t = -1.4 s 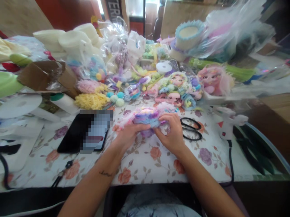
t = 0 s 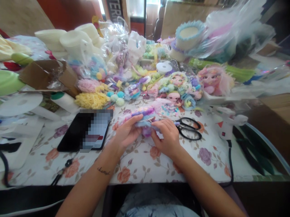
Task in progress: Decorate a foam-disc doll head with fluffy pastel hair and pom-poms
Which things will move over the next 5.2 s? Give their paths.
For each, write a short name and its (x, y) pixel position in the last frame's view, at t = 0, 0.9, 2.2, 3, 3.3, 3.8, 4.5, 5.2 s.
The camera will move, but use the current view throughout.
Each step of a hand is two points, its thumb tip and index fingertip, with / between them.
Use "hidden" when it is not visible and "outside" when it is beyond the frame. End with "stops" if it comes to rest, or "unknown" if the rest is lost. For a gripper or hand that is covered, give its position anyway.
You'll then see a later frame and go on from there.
doll head with fluffy pastel hair: (143, 117) (144, 117) (139, 114) (138, 113) (138, 113) (139, 114) stops
white hot glue gun: (228, 121) (228, 121) (228, 121) (197, 125) (185, 127) (171, 135) stops
left hand: (143, 115)/(144, 114) (147, 121)/(145, 120) (142, 121)/(141, 112) (143, 121)/(140, 116) (142, 120)/(139, 116) (145, 122)/(144, 118) (145, 123)/(146, 118) (145, 123)/(143, 119)
right hand: (154, 128)/(150, 127) (152, 127)/(146, 125) (185, 124)/(182, 120) unknown

